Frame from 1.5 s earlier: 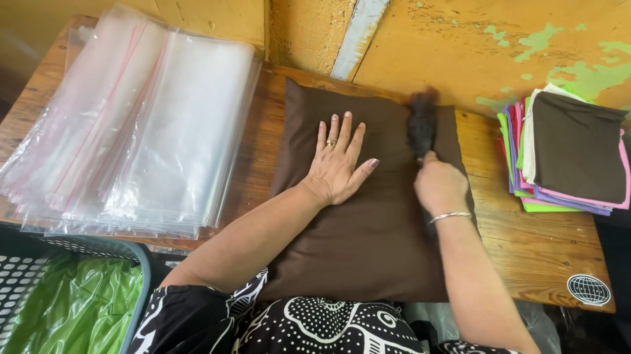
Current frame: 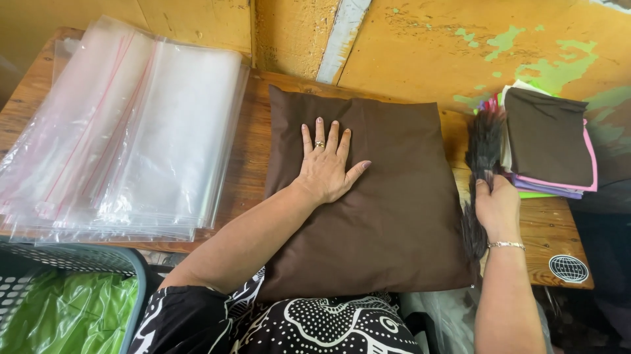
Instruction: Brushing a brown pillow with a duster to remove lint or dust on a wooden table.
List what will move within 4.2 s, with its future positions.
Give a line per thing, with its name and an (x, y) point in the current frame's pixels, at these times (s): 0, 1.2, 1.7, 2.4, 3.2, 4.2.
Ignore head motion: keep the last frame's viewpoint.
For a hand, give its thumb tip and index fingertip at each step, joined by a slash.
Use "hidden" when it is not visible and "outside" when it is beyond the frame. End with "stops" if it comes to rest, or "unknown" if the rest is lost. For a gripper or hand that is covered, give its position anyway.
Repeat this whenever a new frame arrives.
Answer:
brown pillow: (365, 195) (380, 198) (378, 200) (364, 197) (378, 194) (369, 193)
dark feather duster: (482, 172) (369, 175) (416, 154) (451, 184) (361, 179) (477, 175)
left hand: (368, 162)/(347, 130) (372, 181)/(351, 142) (365, 181)/(354, 150) (350, 177)/(326, 144) (371, 181)/(357, 137) (364, 185)/(346, 147)
right hand: (481, 180)/(483, 186) (379, 213)/(376, 186) (420, 189)/(423, 167) (439, 201)/(454, 195) (369, 213)/(368, 186) (472, 189)/(482, 180)

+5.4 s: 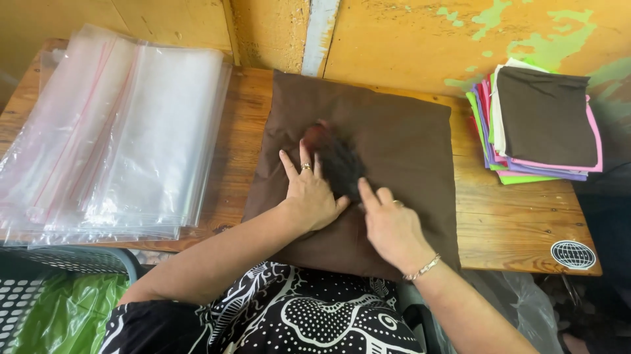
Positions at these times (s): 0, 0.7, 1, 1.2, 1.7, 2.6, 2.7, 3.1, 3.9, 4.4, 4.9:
brown pillow: (357, 175) (351, 181) (351, 171) (343, 167) (341, 164) (341, 164) (341, 164) (341, 164) (346, 172) (329, 176) (327, 174)
dark feather duster: (349, 179) (447, 173) (391, 219) (384, 197) (422, 144) (448, 136) (422, 125) (414, 140) (418, 114) (357, 159) (419, 148)
left hand: (348, 202)/(324, 172) (354, 211)/(350, 165) (316, 169)/(339, 138) (351, 161)/(337, 132) (349, 182)/(340, 147) (352, 184)/(342, 148) (353, 185)/(342, 147) (349, 183)/(339, 148) (337, 162)/(331, 166) (354, 178)/(332, 141) (351, 188)/(339, 155)
right hand: (371, 213)/(362, 181) (440, 190)/(451, 194) (390, 249)/(409, 262) (389, 229)/(396, 201) (431, 167)/(432, 148) (451, 144)/(455, 144) (421, 147)/(427, 141) (423, 165)/(429, 148) (424, 141)/(431, 130) (355, 189)/(355, 174) (419, 181)/(427, 156)

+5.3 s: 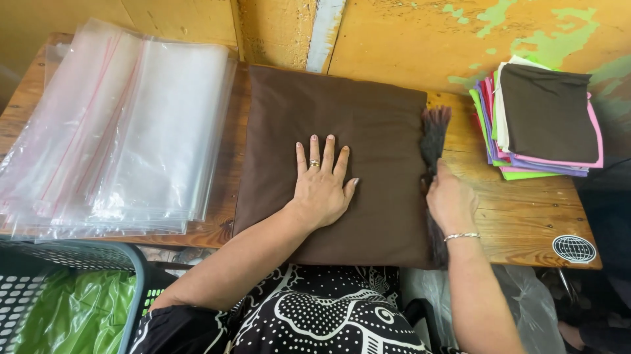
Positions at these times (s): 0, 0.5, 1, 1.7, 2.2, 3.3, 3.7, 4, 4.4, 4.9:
brown pillow: (335, 169) (335, 169) (338, 166) (337, 160) (334, 159) (334, 159) (334, 159) (332, 157) (340, 169) (351, 162)
dark feather duster: (433, 159) (408, 157) (422, 157) (357, 171) (380, 149) (436, 159) (442, 180) (430, 123) (437, 79) (353, 152)
left hand: (356, 181)/(344, 151) (353, 180)/(343, 149) (360, 188)/(344, 157) (348, 164)/(329, 122) (336, 160)/(322, 120) (366, 183)/(348, 152) (366, 185)/(345, 153) (386, 197)/(358, 166) (414, 210)/(408, 180) (337, 154)/(321, 122)
right hand: (437, 179)/(438, 161) (414, 183)/(418, 163) (425, 182)/(437, 166) (371, 199)/(369, 176) (384, 179)/(393, 158) (433, 173)/(441, 177) (426, 193)/(437, 189) (431, 144)/(445, 139) (432, 98)/(452, 93) (355, 177)/(355, 153)

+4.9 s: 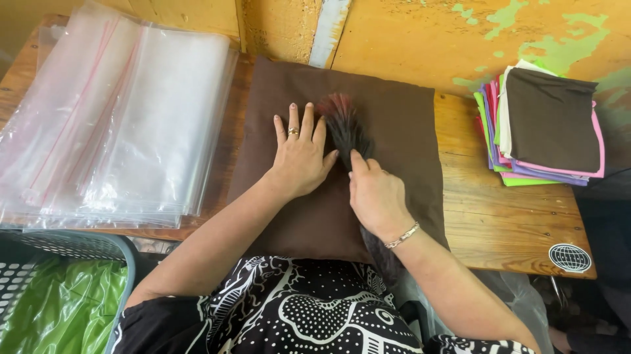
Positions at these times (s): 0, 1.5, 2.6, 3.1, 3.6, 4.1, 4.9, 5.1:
dark feather duster: (353, 152) (309, 138) (440, 181) (350, 173) (361, 128) (435, 145) (472, 174) (474, 162)
left hand: (336, 154)/(321, 120) (318, 167)/(320, 147) (335, 163)/(324, 131) (330, 167)/(318, 142) (337, 164)/(326, 131) (337, 165)/(329, 134) (333, 147)/(315, 121) (316, 121)/(278, 96)
right hand: (354, 177)/(354, 153) (320, 144)/(318, 124) (440, 197)/(449, 184) (359, 208)/(359, 174) (370, 153)/(372, 127) (439, 148)/(442, 140) (474, 179)/(483, 172) (452, 157)/(463, 153)

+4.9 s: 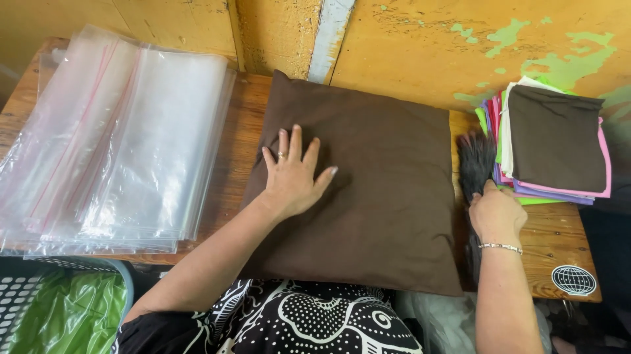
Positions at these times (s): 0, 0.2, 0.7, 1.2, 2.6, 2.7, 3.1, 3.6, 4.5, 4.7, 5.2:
brown pillow: (355, 187) (355, 187) (368, 188) (389, 128) (358, 196) (358, 196) (358, 196) (358, 196) (358, 196) (358, 196) (350, 192)
dark feather duster: (477, 187) (478, 178) (472, 195) (472, 195) (469, 173) (458, 162) (364, 146) (356, 124) (405, 175) (454, 174) (447, 151)
left hand: (333, 168)/(315, 139) (316, 139)/(278, 113) (321, 135)/(307, 133) (302, 119)/(306, 119) (354, 192)/(344, 154) (358, 195)/(341, 143) (365, 232)/(356, 155) (367, 225)/(358, 155) (362, 208)/(345, 149) (362, 201)/(346, 159) (344, 172)/(337, 176)
right hand: (479, 193)/(489, 186) (456, 174)/(468, 168) (441, 152)/(449, 155) (505, 179)/(493, 178) (469, 194)/(473, 188) (459, 190)/(467, 171) (395, 165)/(388, 151) (381, 149)/(377, 134) (420, 212)/(425, 194) (461, 202)/(463, 192) (454, 191)/(465, 180)

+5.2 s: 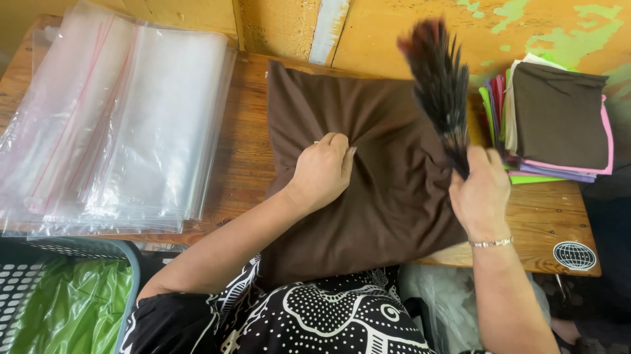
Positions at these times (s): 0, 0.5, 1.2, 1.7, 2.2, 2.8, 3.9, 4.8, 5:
brown pillow: (355, 172) (349, 174) (355, 172) (372, 171) (378, 174) (378, 174) (364, 160) (371, 157) (371, 157)
dark feather duster: (451, 133) (384, 92) (426, 114) (352, 137) (370, 123) (422, 137) (452, 156) (435, 155) (355, 163)
left hand: (349, 153)/(342, 158) (373, 169)/(368, 156) (361, 182)/(345, 145) (349, 182)/(333, 145) (357, 183)/(348, 145) (360, 187)/(351, 147) (368, 222)/(361, 187) (367, 211)/(360, 162) (359, 210)/(347, 172)
right hand: (457, 171)/(469, 160) (402, 125)/(409, 115) (442, 148)/(449, 130) (385, 173)/(375, 146) (389, 172)/(393, 150) (428, 185)/(435, 165) (445, 191)/(459, 173) (432, 202)/(436, 187) (378, 203)/(375, 181)

